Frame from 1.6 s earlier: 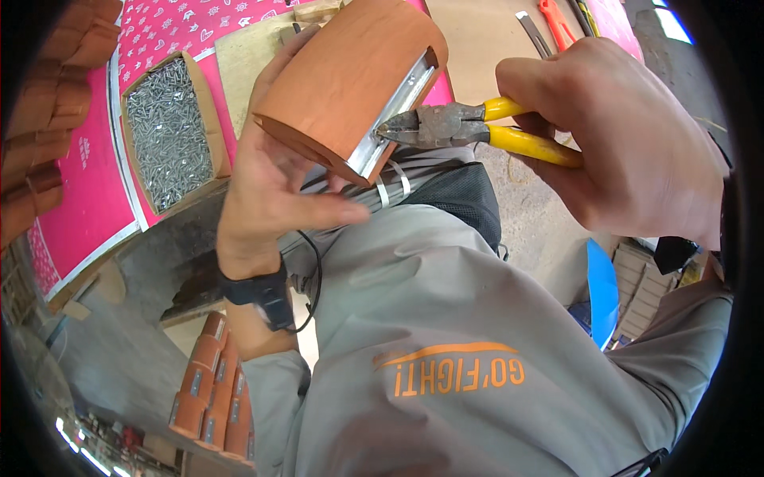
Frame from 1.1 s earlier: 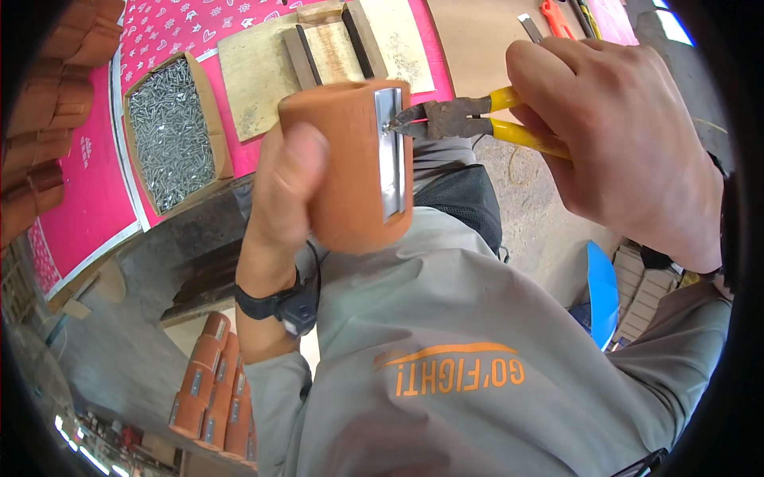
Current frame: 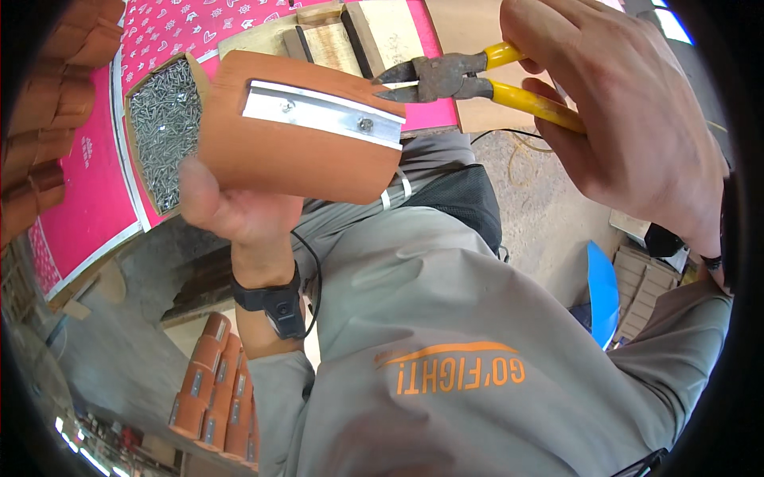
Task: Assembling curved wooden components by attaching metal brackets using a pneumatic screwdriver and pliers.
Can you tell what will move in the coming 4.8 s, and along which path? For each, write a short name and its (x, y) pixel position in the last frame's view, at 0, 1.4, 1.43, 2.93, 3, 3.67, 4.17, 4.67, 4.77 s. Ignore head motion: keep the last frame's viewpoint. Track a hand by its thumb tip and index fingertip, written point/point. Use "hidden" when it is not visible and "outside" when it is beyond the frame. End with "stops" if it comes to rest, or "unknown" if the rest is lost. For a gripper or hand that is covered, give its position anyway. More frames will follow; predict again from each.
brown wooden cylinder with metal bracket: (301, 126) (294, 133) (294, 133) (324, 104) (338, 105) (357, 114) (303, 103) (302, 90) (312, 101)
yellow-handled cutting pliers: (480, 75) (461, 119) (462, 119) (465, 110) (467, 115) (488, 72) (493, 66) (481, 104) (481, 125)
left hand: (158, 199)/(229, 96) (164, 193)/(219, 95) (163, 193)/(220, 95) (237, 90)/(286, 48) (277, 65)/(310, 44) (375, 188)/(330, 75) (204, 198)/(285, 96) (140, 170)/(211, 68) (130, 129)/(218, 48)
right hand: (544, 96)/(554, 82) (553, 126)/(542, 97) (554, 131)/(544, 101) (540, 104)/(540, 84) (542, 105)/(543, 85) (549, 102)/(553, 82) (554, 104)/(559, 89) (545, 115)/(553, 101) (536, 128)/(550, 112)

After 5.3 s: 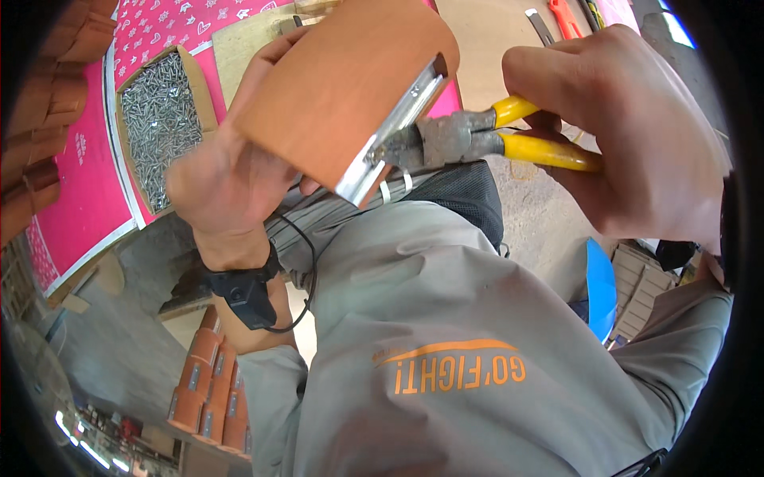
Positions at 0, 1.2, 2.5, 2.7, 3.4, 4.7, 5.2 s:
brown wooden cylinder with metal bracket: (350, 93) (293, 100) (304, 76) (303, 91) (308, 123) (358, 119) (254, 98)
yellow-handled cutting pliers: (492, 132) (502, 63) (486, 113) (486, 130) (484, 75) (487, 116) (421, 91)
left hand: (198, 146)/(307, 33) (280, 212)/(266, 98) (376, 214)/(250, 47) (372, 148)/(229, 62) (303, 201)/(279, 85) (320, 93)/(382, 81) (195, 162)/(202, 76)
right hand: (548, 141)/(564, 121) (541, 110)/(544, 69) (512, 177)/(563, 165) (510, 196)/(565, 179) (519, 120)/(550, 99) (537, 97)/(530, 67) (453, 126)/(453, 78)

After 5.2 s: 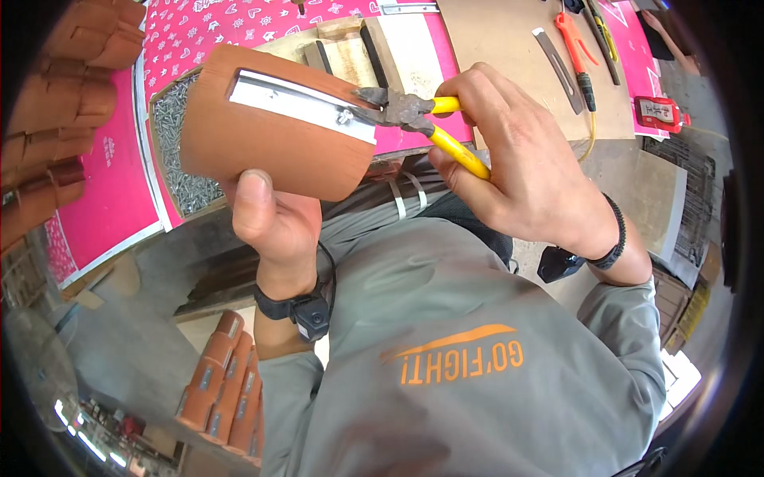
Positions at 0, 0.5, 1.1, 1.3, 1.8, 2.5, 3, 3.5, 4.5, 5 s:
brown wooden cylinder with metal bracket: (281, 123) (284, 128) (305, 132) (311, 124) (339, 135) (348, 177) (318, 128) (305, 143) (345, 248) (352, 167)
yellow-handled cutting pliers: (430, 118) (434, 141) (431, 156) (433, 148) (427, 150) (418, 147) (417, 115) (405, 167) (412, 219) (438, 147)
left hand: (229, 179)/(232, 100) (242, 192)/(228, 103) (238, 150)/(264, 79) (243, 125)/(289, 76) (272, 139)/(315, 86) (304, 202)/(331, 119) (361, 209)/(249, 133) (255, 124)/(294, 108) (284, 216)/(337, 166) (400, 193)/(307, 142)
right hand: (459, 150)/(457, 106) (466, 176)/(453, 128) (467, 171)/(458, 138) (462, 169)/(465, 141) (451, 171)/(459, 143) (445, 169)/(447, 136) (422, 145)/(426, 126) (408, 182)/(416, 159) (432, 235)/(420, 209) (439, 149)/(451, 144)

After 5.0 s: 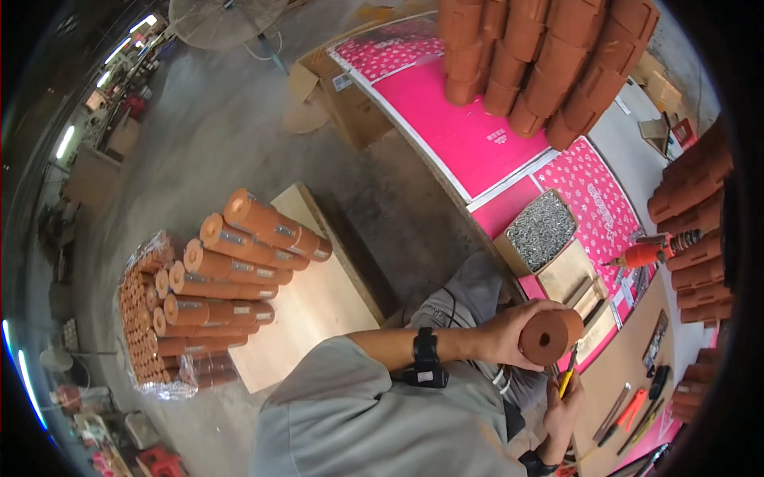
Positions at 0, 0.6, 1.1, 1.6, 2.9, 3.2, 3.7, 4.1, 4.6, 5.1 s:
brown wooden cylinder with metal bracket: (550, 335) (560, 326) (548, 350) (536, 352) (556, 328) (557, 332) (573, 314) (587, 307) (597, 314) (596, 314)
yellow-handled cutting pliers: (566, 378) (544, 381) (550, 385) (571, 386) (573, 465) (611, 461) (606, 466) stops
left hand: (537, 370)/(561, 304) (520, 370)/(551, 298) (529, 359)/(550, 301) (532, 336)/(543, 333) (563, 317)/(572, 294) (563, 322)/(574, 299) (583, 306)/(585, 284) (589, 319)/(594, 276) (579, 337)/(606, 277) (568, 339)/(611, 282)
right hand: (554, 382)/(560, 387) (531, 394)/(542, 395) (536, 402)/(547, 396) (552, 401)/(568, 397) (556, 466)/(567, 472) (601, 455)/(603, 461) (606, 437)/(618, 438) (590, 385)/(602, 381) (592, 386)/(601, 385) (603, 370)/(619, 366)

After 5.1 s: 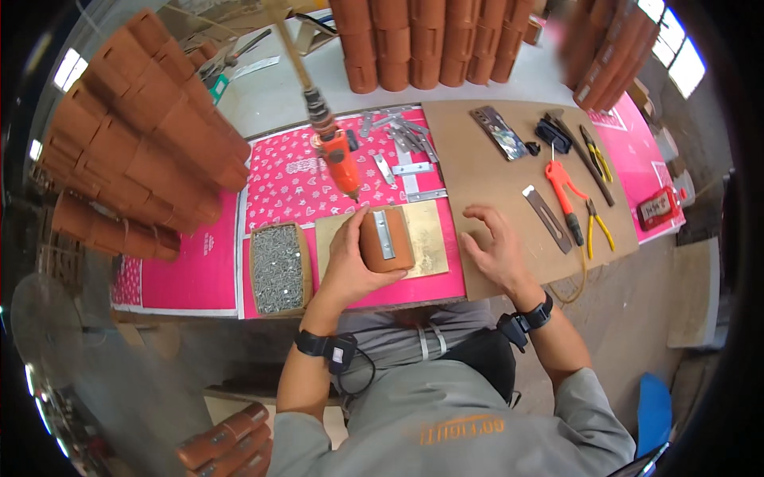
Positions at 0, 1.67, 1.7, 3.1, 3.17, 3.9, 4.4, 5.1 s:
orange pneumatic screwdriver: (340, 161) hidden hidden (396, 220) (397, 221) (407, 219) (415, 153) (407, 140)
small silver screw: hidden hidden hidden (384, 272) (384, 272) (398, 273) (390, 230) (385, 226)
left hand: (401, 274)/(364, 206) (288, 239)/(291, 233) (291, 244)/(293, 237) (381, 280)/(379, 271) (382, 279)/(379, 270) (397, 279)/(392, 272) (392, 236)/(387, 230) (390, 236)/(382, 219)
right hand: (462, 236)/(468, 213) (486, 177)/(482, 173) (484, 184)/(481, 180) (366, 231)/(350, 182) (368, 228)/(357, 178) (381, 231)/(373, 182) (381, 178)/(372, 143) (383, 169)/(371, 143)

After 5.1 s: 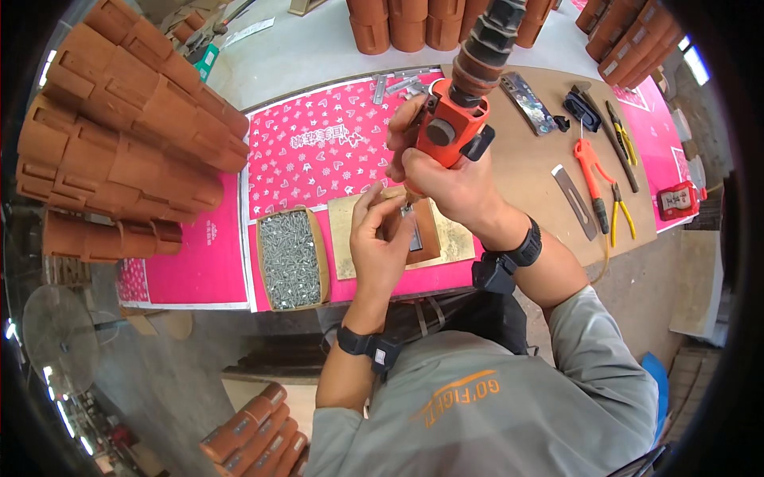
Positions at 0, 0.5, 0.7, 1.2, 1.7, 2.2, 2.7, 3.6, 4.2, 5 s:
orange pneumatic screwdriver: (449, 129) (445, 140) (443, 142) (478, 143) (476, 153) (481, 176) (476, 183) (453, 138) (458, 155) (468, 158)
left hand: (412, 219)/(402, 201) (428, 239)/(384, 193) (433, 240)/(384, 192) (411, 219)/(398, 189) (411, 217)/(401, 191) (412, 217)/(403, 191) (417, 216)/(404, 191) (416, 227)/(399, 192) (400, 227)/(391, 193) (427, 259)/(397, 185)
right hand: (413, 156)/(398, 125) (406, 161)/(396, 132) (403, 168)/(398, 145) (431, 162)/(421, 132) (432, 170)/(427, 135) (442, 186)/(435, 147) (445, 192)/(447, 154) (418, 161)/(413, 126) (427, 170)/(430, 147) (444, 174)/(438, 155)

